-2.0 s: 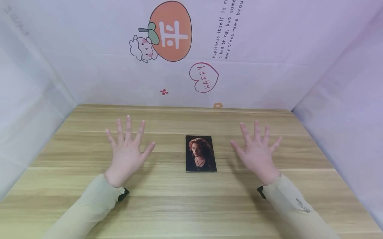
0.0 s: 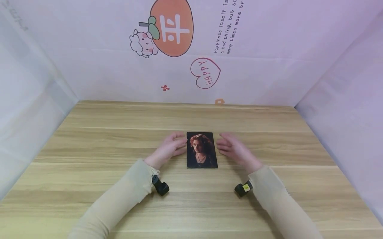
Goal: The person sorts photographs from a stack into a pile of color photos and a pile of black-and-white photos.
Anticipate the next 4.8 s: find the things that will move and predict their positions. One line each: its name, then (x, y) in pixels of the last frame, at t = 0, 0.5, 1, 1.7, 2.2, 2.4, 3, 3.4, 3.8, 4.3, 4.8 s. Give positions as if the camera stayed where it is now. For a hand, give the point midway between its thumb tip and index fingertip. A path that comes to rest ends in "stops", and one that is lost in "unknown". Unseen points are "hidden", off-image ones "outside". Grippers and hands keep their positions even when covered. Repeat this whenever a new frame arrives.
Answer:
color portrait photo of a red-haired woman: (201, 150) (201, 150) (201, 149) (196, 145) (177, 141) (170, 141) (155, 142) (151, 144) (149, 146) stops
left hand: (189, 137) (190, 140) (190, 140) (186, 139) (168, 138) (161, 137) (146, 139) (141, 142) stops

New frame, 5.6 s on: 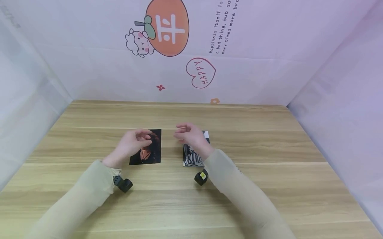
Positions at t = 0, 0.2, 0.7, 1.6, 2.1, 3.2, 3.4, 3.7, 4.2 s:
left hand: (155, 137) (161, 137) (175, 138) (191, 144) stops
right hand: (179, 130) (183, 131) (198, 134) (215, 139) stops

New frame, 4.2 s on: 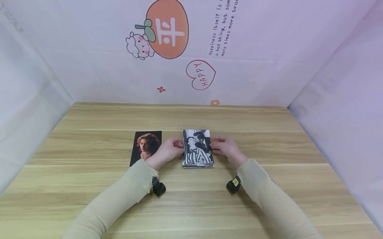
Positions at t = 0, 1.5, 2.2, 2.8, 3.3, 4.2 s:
black-and-white photo of a couple with a striped outfit: (197, 147) (224, 142) (241, 147) (245, 150) stops
left hand: (188, 146) (214, 142) (232, 145) (236, 148) (234, 150) (234, 151)
right hand: (214, 142) (241, 138) (255, 143) (260, 146) stops

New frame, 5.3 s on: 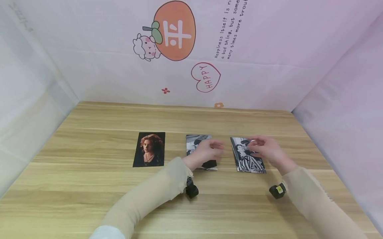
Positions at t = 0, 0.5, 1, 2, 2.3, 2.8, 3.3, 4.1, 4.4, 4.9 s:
black-and-white photo of people by window blinds: (200, 152) (200, 152) (200, 152) (200, 152) (200, 152) (200, 152) (201, 152) (202, 148) (204, 146) (209, 145)
left hand: (227, 147) (217, 145) (209, 145) (192, 144) (192, 145) (191, 146) (191, 145) (192, 144) (194, 142) (198, 140)
right hand: (251, 143) (238, 143) (228, 143) (219, 146) (219, 147) (218, 147) (217, 147) (219, 144) (220, 143) (226, 141)

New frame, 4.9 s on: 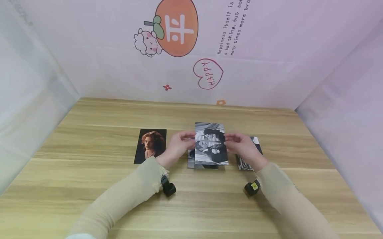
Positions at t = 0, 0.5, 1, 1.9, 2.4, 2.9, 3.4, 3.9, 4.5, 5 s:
black-and-white photo of people by window blinds: (211, 143) (221, 142) (230, 145) (249, 149) (250, 150) stops
left hand: (200, 138) (210, 141) (220, 143) (239, 149) stops
right hand: (228, 140) (238, 140) (246, 142) (265, 147) (264, 148) (266, 149) (265, 150) (265, 151) (265, 150) (264, 147)

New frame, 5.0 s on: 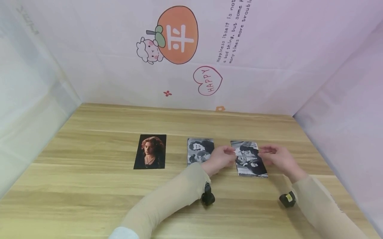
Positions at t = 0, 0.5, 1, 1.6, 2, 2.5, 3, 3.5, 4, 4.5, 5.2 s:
left hand: (240, 154) (230, 151) (216, 145) (199, 143) (192, 143) (191, 146) (192, 148) (192, 148) (192, 148) (192, 148) (198, 147)
right hand: (262, 152) (250, 151) (236, 148) (225, 148) (221, 150) (218, 152) (218, 153) (217, 153) (218, 151) (218, 151) (222, 147)

